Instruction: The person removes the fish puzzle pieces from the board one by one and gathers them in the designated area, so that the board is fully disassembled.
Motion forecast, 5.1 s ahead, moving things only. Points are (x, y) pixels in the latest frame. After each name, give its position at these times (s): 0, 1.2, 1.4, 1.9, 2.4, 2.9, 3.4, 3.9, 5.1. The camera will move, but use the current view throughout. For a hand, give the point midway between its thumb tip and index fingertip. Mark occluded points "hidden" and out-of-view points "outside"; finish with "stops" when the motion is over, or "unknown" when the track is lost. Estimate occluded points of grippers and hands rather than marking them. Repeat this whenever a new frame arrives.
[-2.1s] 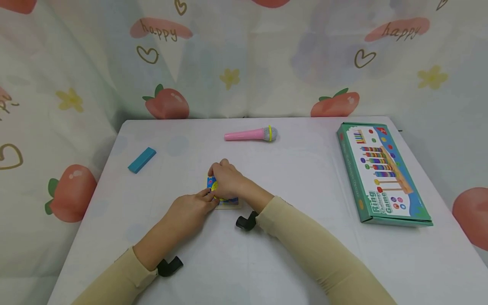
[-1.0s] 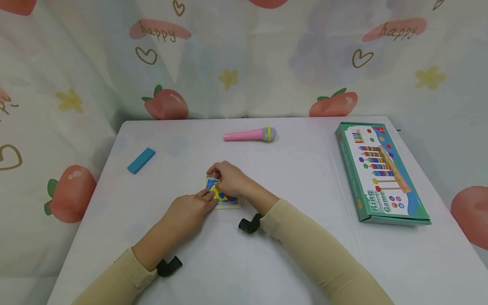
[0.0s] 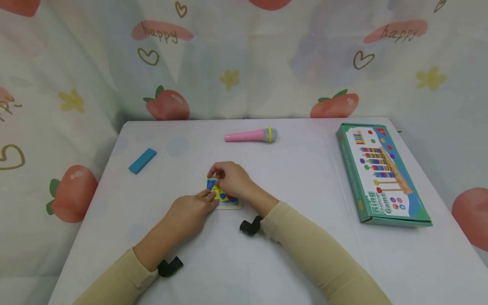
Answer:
blue and yellow corner puzzle piece: (212, 182) (246, 172) (253, 173) stops
left hand: (221, 206) (223, 208) (222, 208) (222, 208) (222, 208) (222, 208) (226, 208) (232, 205) (232, 206)
right hand: (221, 180) (255, 166) (262, 167) (264, 168) (265, 166) (264, 165) (250, 168) (230, 179) (230, 181)

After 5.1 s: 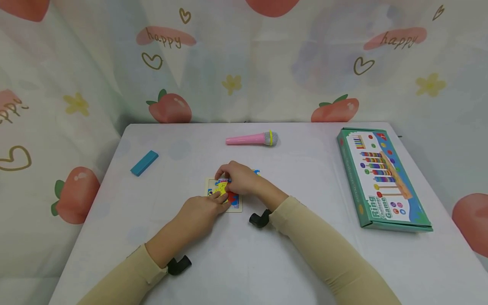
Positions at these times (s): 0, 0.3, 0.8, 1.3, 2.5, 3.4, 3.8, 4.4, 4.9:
yellow, red and blue edge puzzle piece: (223, 183) (222, 183) (222, 183) (221, 183) (271, 175) stops
right hand: (231, 184) (231, 183) (230, 179) (230, 179) (281, 169) (284, 169) (282, 166) (244, 181) (239, 186)

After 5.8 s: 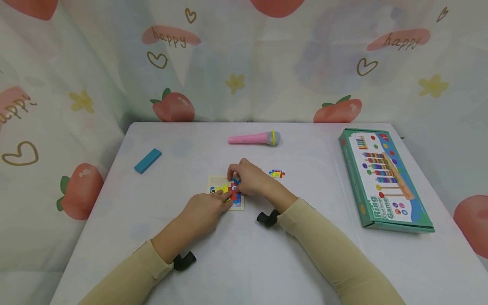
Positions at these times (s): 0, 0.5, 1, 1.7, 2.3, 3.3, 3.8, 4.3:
blue and red corner puzzle piece: (236, 181) (236, 181) (236, 181) (236, 181) (242, 181) (297, 175) stops
right hand: (241, 186) (241, 184) (241, 185) (243, 180) (250, 177) (302, 172) stops

